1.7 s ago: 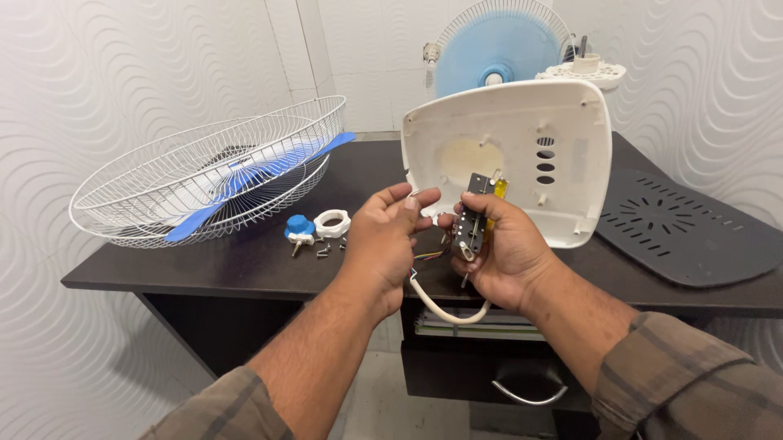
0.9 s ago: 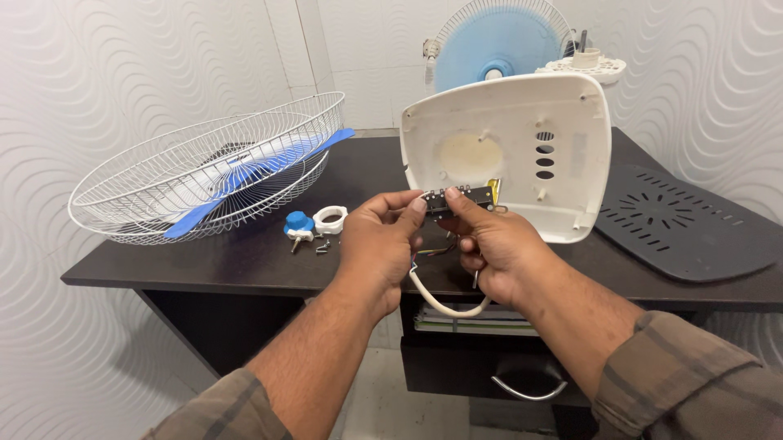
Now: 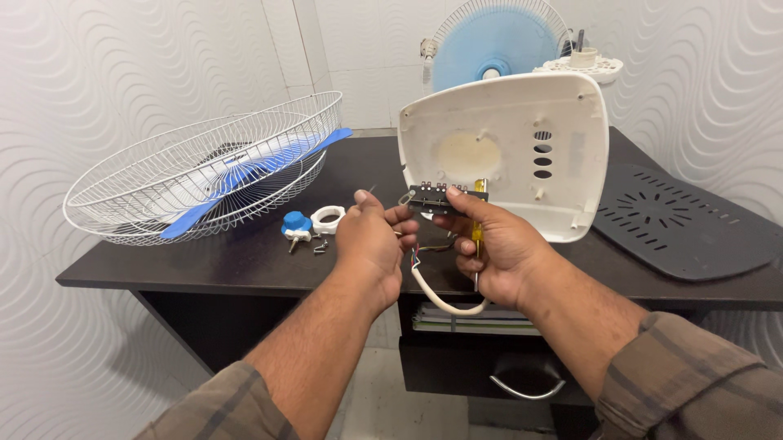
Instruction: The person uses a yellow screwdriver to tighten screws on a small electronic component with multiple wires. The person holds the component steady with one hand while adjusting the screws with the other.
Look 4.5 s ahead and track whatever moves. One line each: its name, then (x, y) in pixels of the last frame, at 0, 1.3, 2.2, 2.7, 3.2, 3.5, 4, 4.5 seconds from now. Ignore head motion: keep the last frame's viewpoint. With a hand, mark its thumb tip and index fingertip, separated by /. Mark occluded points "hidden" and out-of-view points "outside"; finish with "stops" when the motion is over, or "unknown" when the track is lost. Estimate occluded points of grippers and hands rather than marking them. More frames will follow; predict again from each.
black switch block with terminals: (445, 199) (421, 209) (429, 227) stops
yellow screwdriver: (480, 220) (474, 213) (474, 195) (466, 190) (460, 194) (448, 202) (444, 205) (452, 205)
white cable with wires: (447, 308) (449, 312) (460, 315) (464, 313) (454, 318) stops
left hand: (363, 190)/(391, 202) (424, 205)/(394, 206) (423, 218)/(407, 218) (420, 218)/(401, 216) (421, 224)/(406, 219) (420, 227)/(398, 218) (425, 222)/(399, 214) (427, 223)/(401, 216)
right hand: (454, 190)/(450, 205) (445, 218)/(451, 227) (459, 210)/(455, 221) (441, 201)/(437, 206) (446, 211)/(455, 216) (448, 216)/(459, 213) (448, 218)/(463, 211) (450, 218)/(461, 207)

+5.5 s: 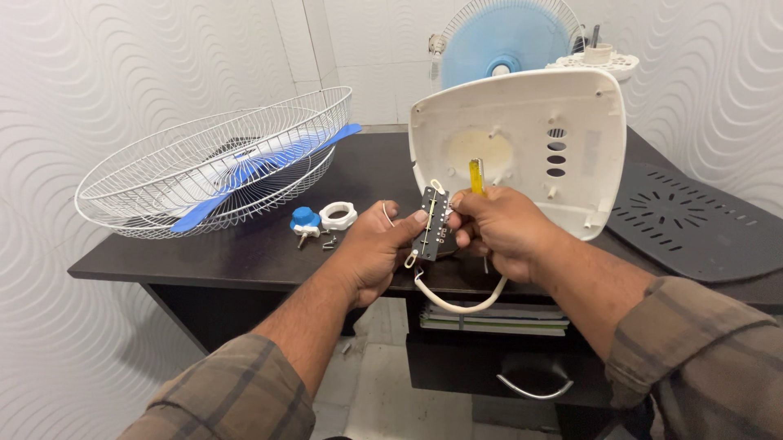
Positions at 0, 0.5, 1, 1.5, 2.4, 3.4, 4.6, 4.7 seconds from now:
yellow screwdriver: (478, 188) (476, 189) (469, 197) (467, 198) (486, 204) (484, 201) (479, 187) (477, 192)
right hand: (456, 200)/(455, 213) (455, 202)/(453, 214) (447, 210)/(448, 224) (449, 214)/(449, 231) (458, 217)/(455, 212) (464, 220)/(458, 214) (466, 206)/(463, 218) (459, 202)/(460, 221)

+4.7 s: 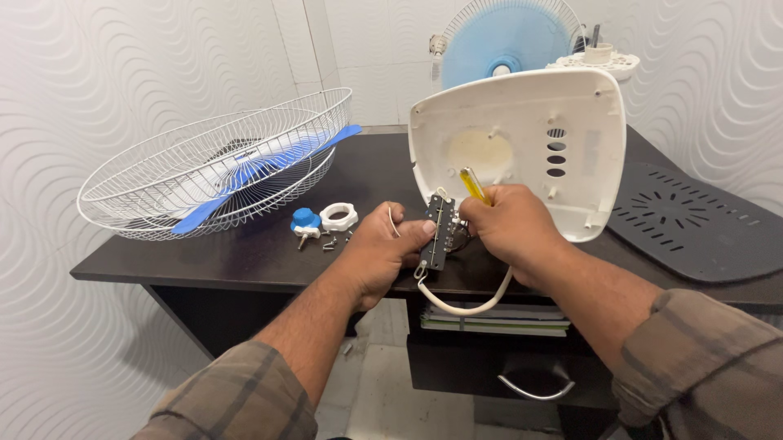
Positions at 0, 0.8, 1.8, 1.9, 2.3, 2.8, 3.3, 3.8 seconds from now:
yellow screwdriver: (478, 193) (474, 199) (493, 205) (495, 200) (487, 206) (487, 199) (485, 206) (479, 205)
right hand: (460, 204)/(461, 222) (460, 215)/(464, 232) (468, 225)/(462, 214) (470, 221)/(464, 207) (460, 222)/(456, 220) (468, 206)/(472, 224) (459, 219)/(455, 218) (464, 219)/(459, 232)

